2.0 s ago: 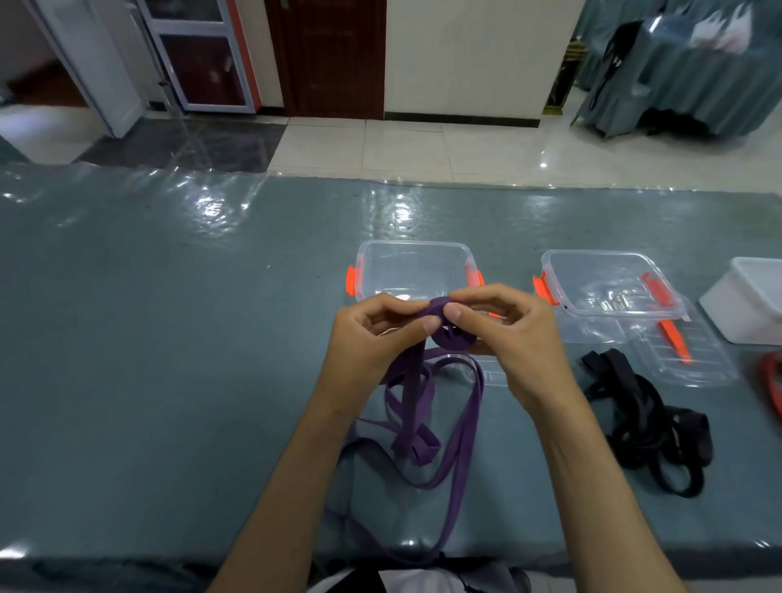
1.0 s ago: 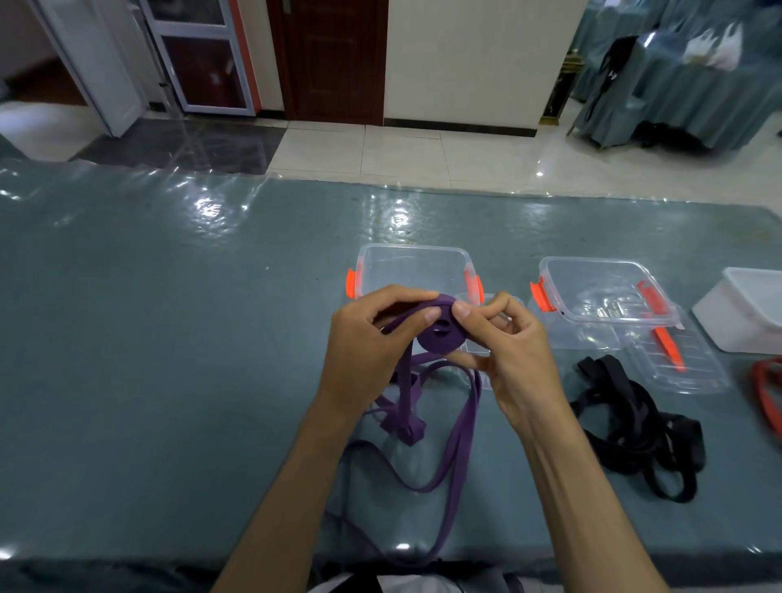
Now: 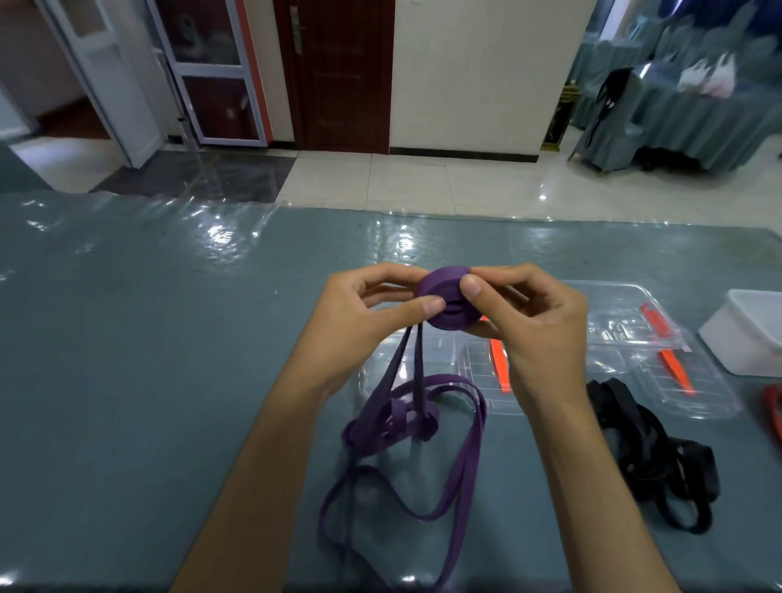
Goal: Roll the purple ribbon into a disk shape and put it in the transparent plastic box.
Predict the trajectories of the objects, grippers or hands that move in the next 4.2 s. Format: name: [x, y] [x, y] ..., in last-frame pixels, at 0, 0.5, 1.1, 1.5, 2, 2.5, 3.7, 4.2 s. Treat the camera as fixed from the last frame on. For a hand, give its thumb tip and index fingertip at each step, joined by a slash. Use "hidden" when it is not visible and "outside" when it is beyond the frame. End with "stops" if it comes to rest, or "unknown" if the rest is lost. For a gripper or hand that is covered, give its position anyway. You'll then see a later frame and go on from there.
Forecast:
purple ribbon: [450, 301] [462, 189] [435, 232] [429, 284] [429, 315] [436, 344] [428, 330] [426, 317]
left hand: [444, 303]/[435, 278] [441, 178]/[435, 152] [415, 230]/[407, 199] [410, 278]/[409, 261] [422, 300]/[413, 274] [433, 332]/[422, 313] [418, 313]/[412, 286] [411, 308]/[405, 284]
right hand: [471, 277]/[477, 273] [478, 174]/[503, 174] [456, 230]/[464, 231] [447, 272]/[450, 274] [438, 301]/[455, 304] [435, 330]/[462, 322] [432, 327]/[466, 317] [432, 304]/[453, 287]

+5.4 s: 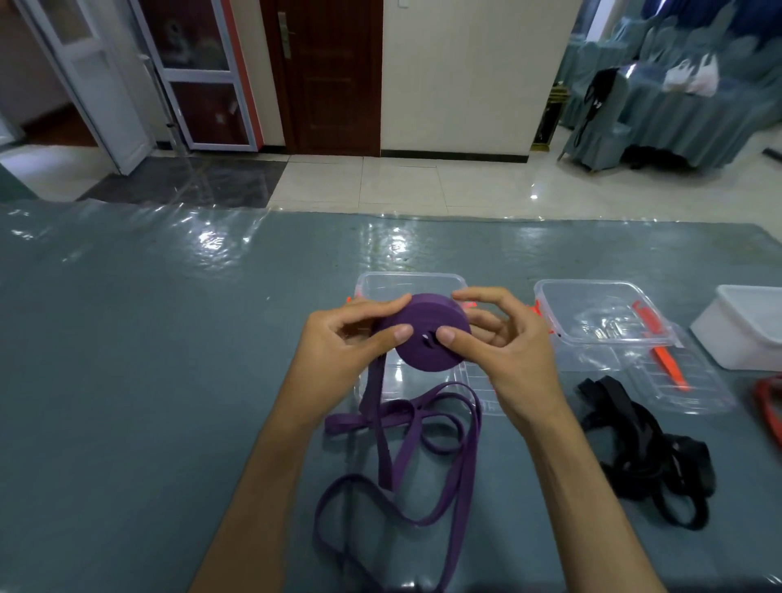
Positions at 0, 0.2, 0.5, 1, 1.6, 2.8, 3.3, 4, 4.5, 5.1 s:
purple ribbon: [429, 334] [423, 342] [433, 341] [435, 344] [439, 342] [441, 337] [426, 344] [434, 347] [449, 318] [474, 329]
left hand: [410, 330]/[411, 295] [410, 327]/[393, 311] [413, 336]/[415, 300] [419, 327]/[409, 296] [425, 331]/[407, 303] [424, 322]/[394, 289] [401, 344]/[394, 308] [411, 331]/[403, 303] [431, 297]/[419, 275] [460, 321]/[444, 302]
right hand: [439, 329]/[455, 297] [431, 342]/[454, 319] [439, 346]/[470, 324] [440, 350]/[471, 320] [447, 332]/[481, 316] [452, 318]/[452, 305] [452, 329]/[437, 308] [437, 356]/[469, 326] [445, 334]/[479, 295] [468, 341]/[473, 298]

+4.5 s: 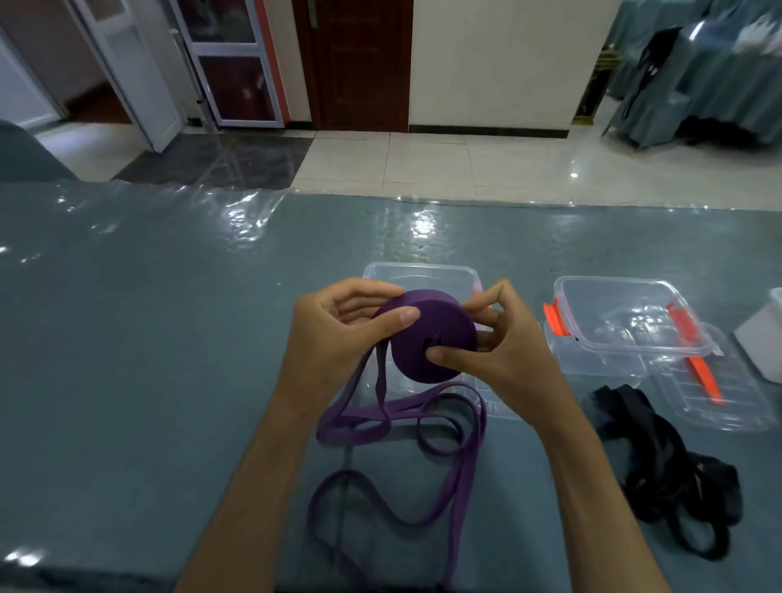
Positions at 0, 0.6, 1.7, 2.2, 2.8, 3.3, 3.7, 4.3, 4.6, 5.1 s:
purple ribbon: [431, 335] [462, 346] [377, 346] [370, 375] [420, 335] [445, 340] [461, 352] [447, 357] [428, 366] [429, 370]
left hand: [412, 311]/[401, 286] [446, 337]/[431, 315] [351, 341]/[350, 301] [342, 353]/[348, 326] [396, 321]/[389, 307] [413, 324]/[408, 302] [430, 339]/[427, 311] [419, 344]/[404, 318] [400, 352]/[388, 331] [399, 354]/[390, 343]
right hand: [426, 352]/[468, 310] [455, 359]/[465, 310] [381, 358]/[398, 330] [373, 400]/[394, 373] [431, 345]/[435, 330] [462, 349]/[458, 333] [473, 372]/[473, 351] [467, 347]/[470, 310] [460, 347]/[451, 327] [453, 357]/[452, 319]

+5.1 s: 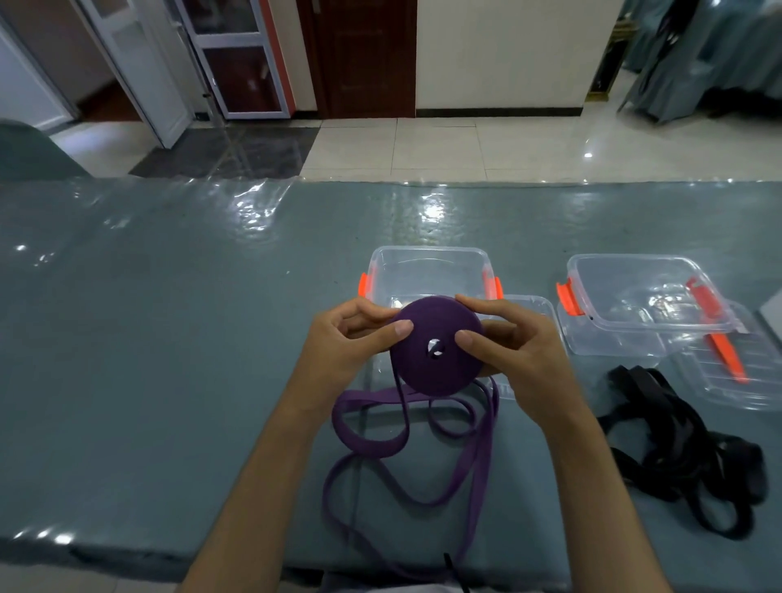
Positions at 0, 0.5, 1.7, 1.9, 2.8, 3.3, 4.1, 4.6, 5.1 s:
purple ribbon: [436, 346] [455, 333] [465, 327] [478, 317] [481, 315] [457, 307] [437, 256] [434, 275] [427, 280]
left hand: [406, 330]/[397, 322] [416, 327]/[417, 305] [423, 314]/[410, 303] [430, 321]/[408, 314] [426, 322]/[416, 311] [420, 329]/[401, 311] [421, 275]/[411, 261] [419, 302]/[412, 290] [407, 304]/[409, 299]
right hand: [461, 332]/[459, 294] [470, 330]/[477, 280] [454, 335]/[483, 306] [465, 323]/[492, 284] [467, 313]/[502, 292] [452, 312]/[496, 303] [460, 287]/[458, 279] [448, 297]/[448, 304] [444, 303]/[443, 309]

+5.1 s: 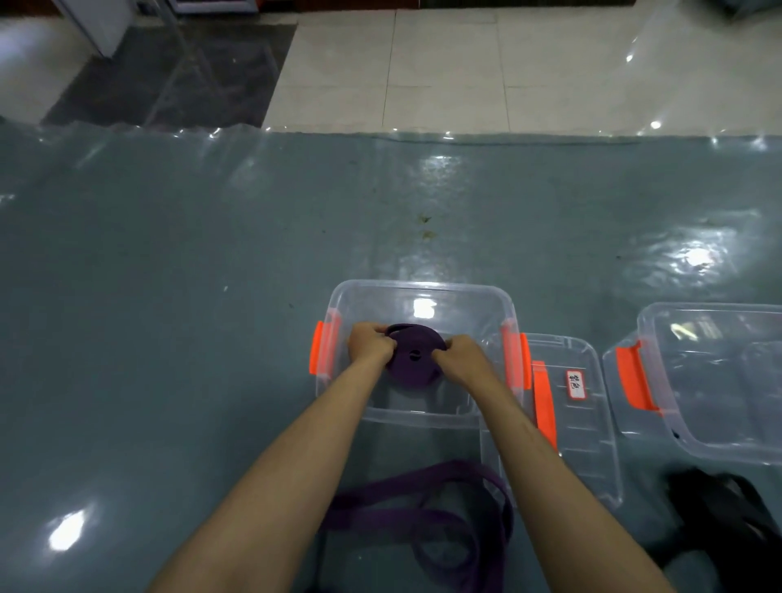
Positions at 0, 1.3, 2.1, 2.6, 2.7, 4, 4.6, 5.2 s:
purple ribbon: [464, 520] [444, 447] [430, 430] [428, 426] [425, 414] [422, 421] [424, 401] [427, 385]
left hand: [389, 349]/[393, 337] [281, 534]/[282, 517] outside/[383, 581] outside outside outside outside outside
right hand: [441, 358]/[440, 366] outside outside/[385, 586] outside outside outside outside outside

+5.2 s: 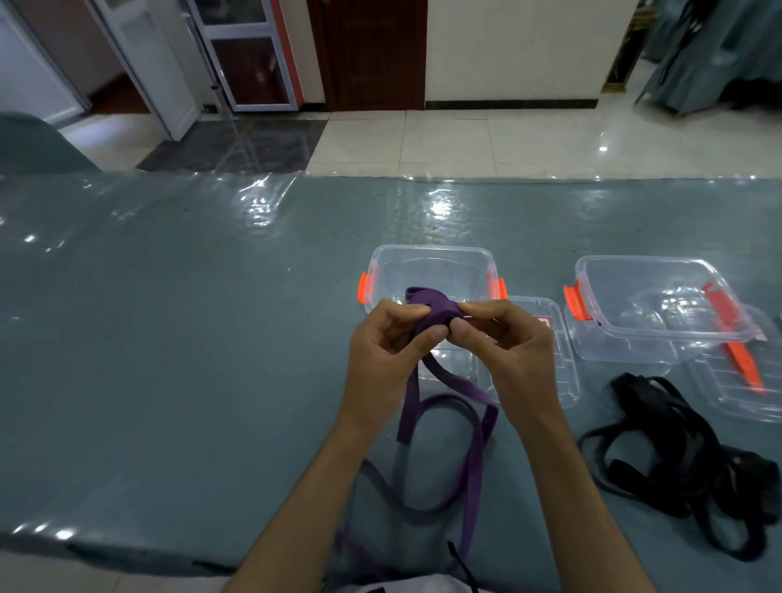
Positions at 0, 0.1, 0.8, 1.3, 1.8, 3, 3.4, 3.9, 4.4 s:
purple ribbon: [436, 319] [442, 313] [433, 327] [426, 298] [410, 283] [431, 308] [424, 309] stops
left hand: [435, 329]/[425, 310] [437, 323]/[431, 308] [424, 327]/[424, 303] [415, 301]/[412, 297] [399, 282]/[395, 253] [418, 301]/[406, 288] [404, 306]/[405, 277] [411, 307]/[409, 280] [407, 298]/[403, 270]
right hand: [458, 325]/[461, 309] [456, 319]/[464, 308] [442, 328]/[444, 326] [432, 299]/[436, 276] [428, 282]/[428, 267] [451, 297]/[455, 282] [444, 311]/[443, 303] [454, 303]/[448, 293] [446, 306]/[450, 308]

